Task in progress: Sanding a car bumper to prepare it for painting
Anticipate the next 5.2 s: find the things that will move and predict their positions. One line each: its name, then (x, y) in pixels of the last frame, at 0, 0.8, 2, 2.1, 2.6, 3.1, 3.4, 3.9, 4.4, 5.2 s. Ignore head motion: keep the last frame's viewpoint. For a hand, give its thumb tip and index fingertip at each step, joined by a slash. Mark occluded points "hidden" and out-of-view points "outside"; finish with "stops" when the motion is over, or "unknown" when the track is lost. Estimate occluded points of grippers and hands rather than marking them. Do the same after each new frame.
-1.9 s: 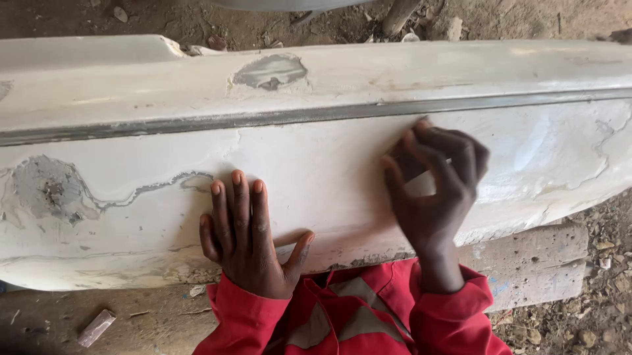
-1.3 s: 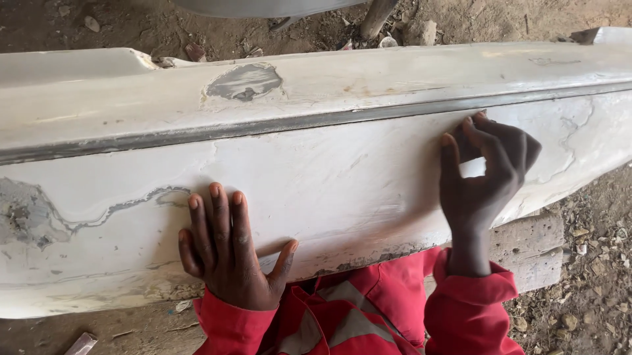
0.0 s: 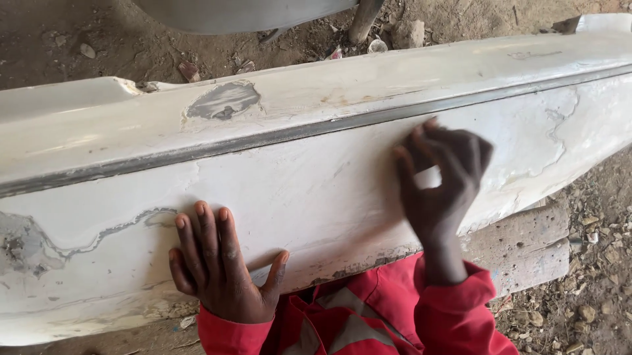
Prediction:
dark brown sandpaper piece: (419, 150) (412, 157) (459, 164) (452, 166) (441, 154) (460, 155) (449, 152) (425, 135) (392, 94) (373, 93)
right hand: (398, 144)/(413, 134) (386, 181)/(414, 141) (488, 123)/(466, 158) (481, 119)/(464, 141) (471, 98)/(474, 105) (439, 160)/(461, 133) (434, 152)/(446, 138) (422, 139)/(452, 98) (368, 97)/(373, 97) (358, 98)/(358, 90)

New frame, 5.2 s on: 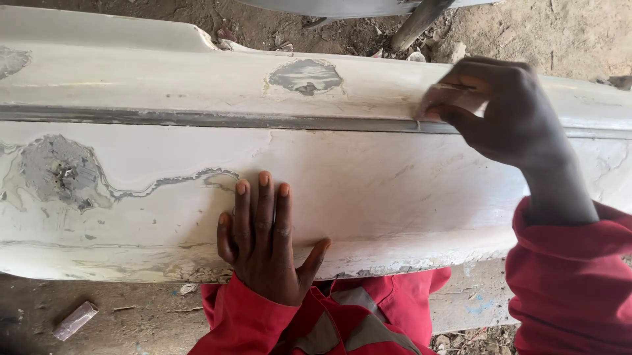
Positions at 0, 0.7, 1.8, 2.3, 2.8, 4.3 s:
dark brown sandpaper piece: (452, 103) (430, 94) (466, 100) (466, 99) (441, 110) (381, 152)
right hand: (434, 104)/(437, 96) (408, 89)/(406, 99) (447, 102)/(445, 103) (442, 101)/(442, 103) (416, 107)/(431, 110) (365, 149)/(367, 141)

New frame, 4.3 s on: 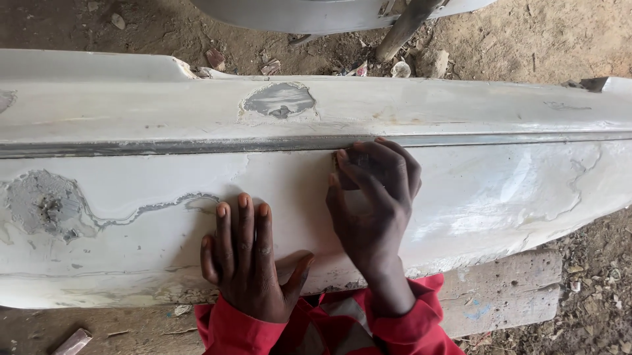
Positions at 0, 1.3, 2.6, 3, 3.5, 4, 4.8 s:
dark brown sandpaper piece: (354, 170) (348, 172) (375, 171) (371, 169) (437, 166) (433, 166) (468, 167)
right hand: (338, 168)/(339, 161) (331, 169)/(334, 161) (357, 175)/(358, 162) (356, 171)/(356, 160) (427, 160)/(427, 152) (421, 163)/(425, 151) (456, 161)/(456, 151)

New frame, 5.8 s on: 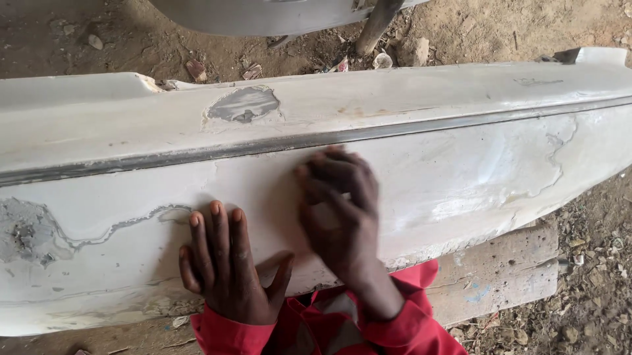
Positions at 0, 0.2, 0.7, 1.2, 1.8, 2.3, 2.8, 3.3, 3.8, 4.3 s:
dark brown sandpaper piece: (321, 177) (424, 161) (345, 176) (309, 192) (322, 186) (398, 162) (436, 164) (360, 188) (328, 197) (396, 165)
right hand: (301, 191)/(300, 173) (410, 161)/(414, 146) (330, 192)/(329, 178) (286, 211)/(279, 200) (306, 203)/(299, 193) (385, 169)/(379, 157) (421, 163)/(417, 163) (336, 197)/(337, 196) (318, 202)/(315, 216) (368, 177)/(411, 137)

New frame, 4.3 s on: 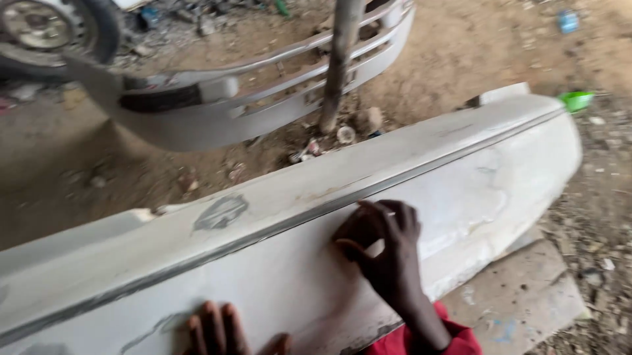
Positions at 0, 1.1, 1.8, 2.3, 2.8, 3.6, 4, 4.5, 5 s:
dark brown sandpaper piece: (357, 229) (351, 239) (360, 246) (342, 252) (337, 257) (348, 246) (360, 241) (319, 268) (295, 287)
right hand: (340, 244)/(360, 203) (341, 251)/(340, 240) (347, 245)/(355, 232) (336, 246)/(335, 246) (334, 272)/(328, 260) (333, 253)/(335, 250) (345, 246)/(348, 244) (307, 280)/(310, 277) (281, 296)/(284, 290)

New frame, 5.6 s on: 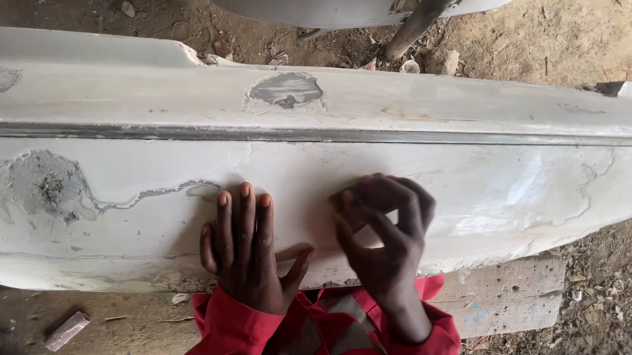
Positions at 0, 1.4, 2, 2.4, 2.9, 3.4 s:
dark brown sandpaper piece: (357, 204) (455, 176) (457, 170) (376, 205) (394, 212) (456, 196)
right hand: (338, 209)/(346, 203) (436, 167)/(445, 167) (438, 163)/(449, 158) (359, 210)/(368, 201) (376, 212)/(386, 210) (436, 188)/(450, 188)

